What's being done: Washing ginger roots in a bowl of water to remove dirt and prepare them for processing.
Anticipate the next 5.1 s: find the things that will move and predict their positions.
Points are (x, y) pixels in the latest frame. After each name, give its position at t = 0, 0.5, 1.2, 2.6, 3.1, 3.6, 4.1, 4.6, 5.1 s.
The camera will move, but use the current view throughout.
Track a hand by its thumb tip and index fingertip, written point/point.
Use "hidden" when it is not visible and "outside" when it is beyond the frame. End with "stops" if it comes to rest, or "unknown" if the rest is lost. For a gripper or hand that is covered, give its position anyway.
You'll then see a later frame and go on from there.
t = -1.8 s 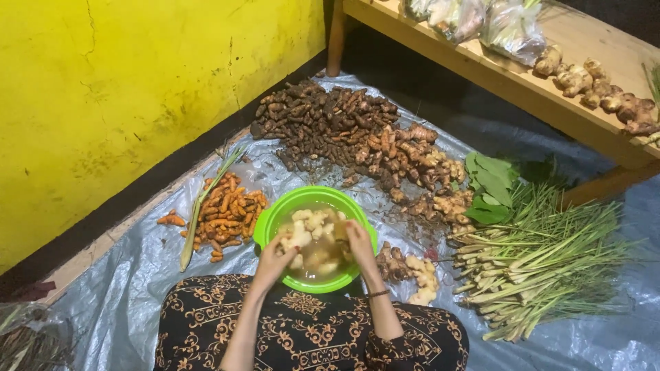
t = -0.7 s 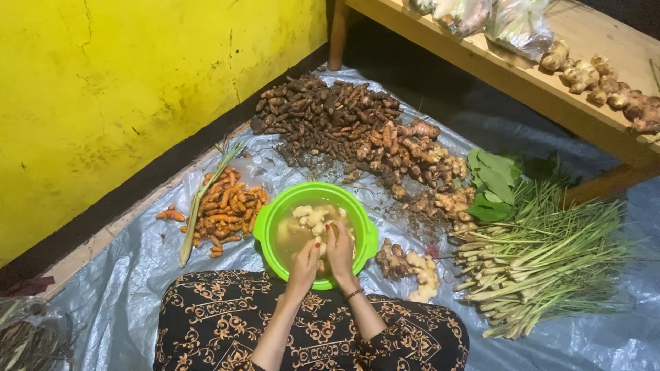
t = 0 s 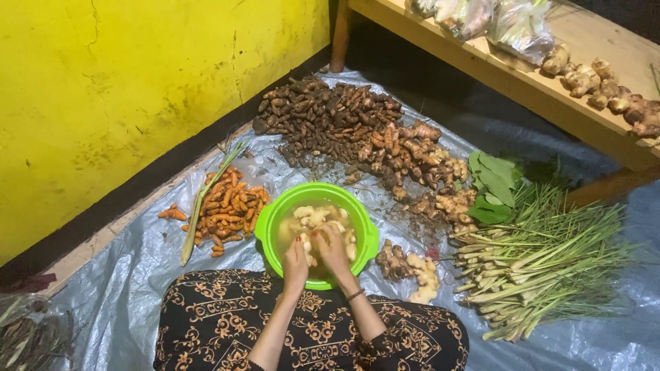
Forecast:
pale knobby ginger root: (308, 247) (323, 247) (301, 256) (302, 252) (300, 251) (305, 256) (313, 250) stops
brown scrubbing pad: (321, 237) (337, 233) hidden hidden hidden hidden (341, 234) (330, 233) (330, 236)
left hand: (298, 242)/(308, 241) (313, 244)/(324, 245) (275, 242)/(306, 243) (288, 241)/(313, 251) (284, 243)/(307, 253) (287, 242)/(309, 246) (280, 241)/(310, 242) (292, 242)/(316, 244) (302, 248)/(317, 247)
right hand: (314, 238)/(311, 234) (339, 221)/(334, 221) (299, 249)/(301, 247) (301, 240)/(299, 236) (299, 249)/(299, 244) (305, 248)/(303, 239) (343, 221)/(342, 215) (321, 233)/(323, 224) (319, 243)/(324, 238)

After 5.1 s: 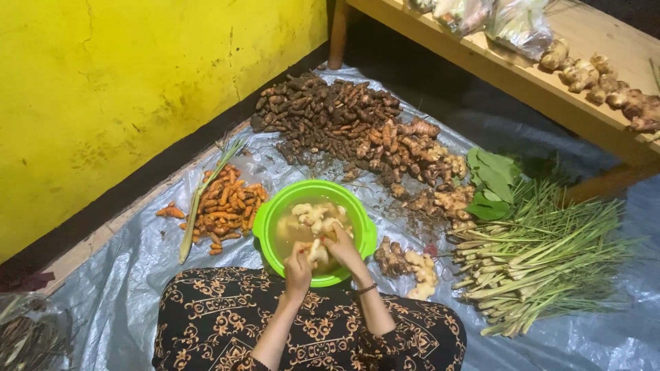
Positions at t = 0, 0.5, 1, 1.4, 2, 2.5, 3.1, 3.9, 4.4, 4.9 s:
pale knobby ginger root: (313, 253) (322, 234) (310, 237) (318, 255) (320, 258) (321, 256) (322, 257) (329, 259) (324, 253) (325, 252)
brown scrubbing pad: (329, 235) (338, 239) (336, 236) (329, 238) (327, 234) (330, 228) (330, 231) (340, 227) stops
left hand: (301, 246)/(316, 246) (325, 243)/(318, 233) (295, 237)/(305, 231) (333, 258)/(329, 252) (336, 257)/(332, 251) (336, 255)/(333, 254) (336, 258)/(332, 252) (342, 267)/(337, 256) (336, 257)/(333, 251) (328, 252)/(331, 246)
right hand: (319, 242)/(323, 236) (337, 227)/(339, 225) (332, 228)/(331, 223) (316, 245)/(318, 235) (314, 239)/(315, 230) (320, 229)/(323, 220) (316, 231)/(320, 222) (330, 225)/(333, 222) (322, 227)/(325, 221) (328, 221)/(331, 218)

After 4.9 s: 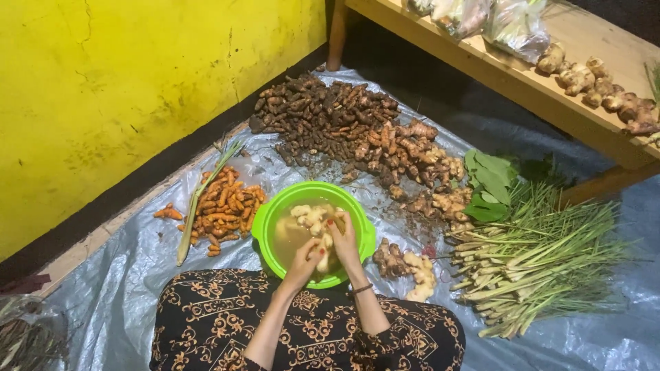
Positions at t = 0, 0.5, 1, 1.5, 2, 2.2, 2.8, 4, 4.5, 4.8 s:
pale knobby ginger root: (323, 253) (321, 250) (316, 250) (319, 251) (315, 250) (316, 249) (310, 248) (319, 257) (313, 255) (318, 247)
brown scrubbing pad: (337, 226) (343, 225) (330, 226) (333, 225) (327, 231) (334, 227) (329, 237) (328, 236) (328, 233) (340, 229)
left hand: (325, 253)/(329, 247) (320, 242)/(329, 242) (318, 242)/(323, 250) (319, 242)/(325, 251) (314, 236)/(323, 255) (300, 229)/(323, 242) (325, 249)/(323, 237) (321, 249)/(322, 254) (313, 248)/(317, 252) (316, 244)/(314, 237)
right hand: (326, 222)/(330, 219) (342, 210)/(339, 213) (325, 220)/(321, 212) (328, 223)/(324, 219) (313, 228)/(314, 225) (327, 224)/(326, 220) (323, 244)/(322, 235) (320, 246)/(321, 236) (315, 245)/(318, 235) (329, 229)/(332, 228)

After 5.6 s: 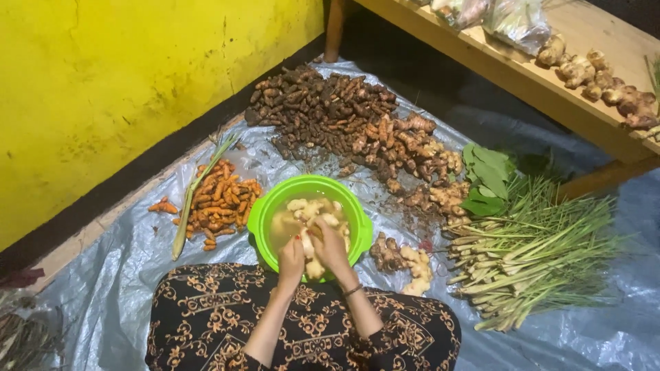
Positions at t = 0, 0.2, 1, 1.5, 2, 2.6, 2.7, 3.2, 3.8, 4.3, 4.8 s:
pale knobby ginger root: (309, 253) (309, 251) (321, 250) (316, 250) (324, 253) (325, 246) (321, 247) (326, 249) (315, 240) (312, 238) (303, 231)
brown scrubbing pad: (317, 233) (320, 238) (338, 223) (326, 229) (336, 223) (339, 227) (337, 230) (340, 235) (337, 225) (332, 227) (324, 229)
left hand: (298, 239)/(307, 252) (295, 239)/(308, 248) (334, 251)/(331, 247) (327, 246)/(324, 243) (329, 256)/(327, 248) (330, 255)/(326, 250) (329, 254)/(324, 251) (333, 258)/(328, 254) (320, 241)/(318, 234) (319, 242)/(315, 238) (313, 230)/(302, 226)
right hand: (310, 238)/(309, 231) (312, 249)/(306, 238) (332, 219)/(332, 216) (316, 242)/(317, 226) (326, 223)/(329, 215) (329, 220)/(331, 214) (326, 225)/(328, 213) (333, 220)/(333, 216) (326, 218)/(326, 208) (322, 227)/(326, 220) (314, 229)/(313, 224)

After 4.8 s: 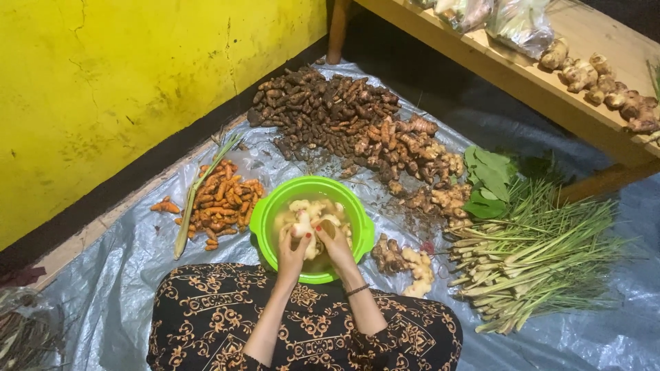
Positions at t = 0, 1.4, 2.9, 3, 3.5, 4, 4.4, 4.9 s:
pale knobby ginger root: (304, 232) (306, 229) (326, 232) stops
brown scrubbing pad: (325, 230) (329, 233) (349, 229) (348, 229) (344, 230) (345, 232) stops
left hand: (314, 231)/(303, 226) (314, 237)/(309, 230) (323, 248)/(321, 232) (324, 248)/(322, 233) (320, 246)/(316, 234) (315, 246)/(316, 232) stops
right hand: (315, 230)/(314, 225) (325, 242)/(317, 222) (343, 225)/(341, 208) (334, 225)/(334, 210) (332, 229)/(330, 218) (336, 229)/(333, 221) (340, 227)/(340, 225) (341, 226)/(340, 224)

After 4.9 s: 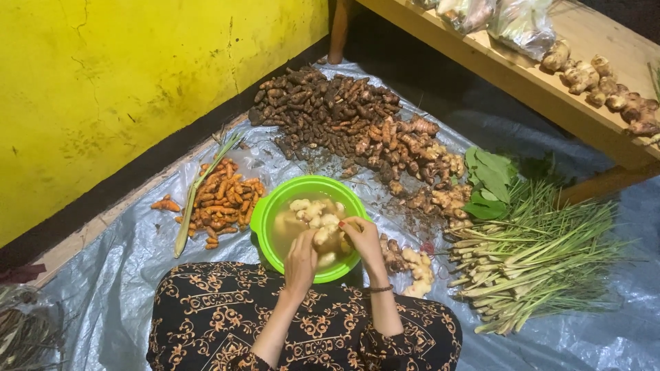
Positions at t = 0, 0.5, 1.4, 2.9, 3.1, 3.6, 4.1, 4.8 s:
pale knobby ginger root: (324, 234) (325, 235) (324, 234) (324, 231) (324, 233) (319, 245) (335, 243) (355, 232)
brown scrubbing pad: (349, 235) (348, 234) (347, 229) (347, 227) (350, 228) (334, 229) (345, 228) hidden
left hand: (314, 246)/(320, 232) (329, 252)/(322, 234) (328, 253)/(322, 236) (327, 248)/(324, 238) (328, 247)/(324, 238) (327, 255)/(327, 251) (332, 256)/(330, 238) (323, 245)/(326, 234)
right hand: (342, 226)/(340, 224) (337, 232)/(332, 224) (335, 223)/(336, 221) (339, 220)/(336, 219) (363, 214)/(349, 206) (321, 232)/(320, 221) (343, 215)/(336, 232) (367, 223)/(368, 217)

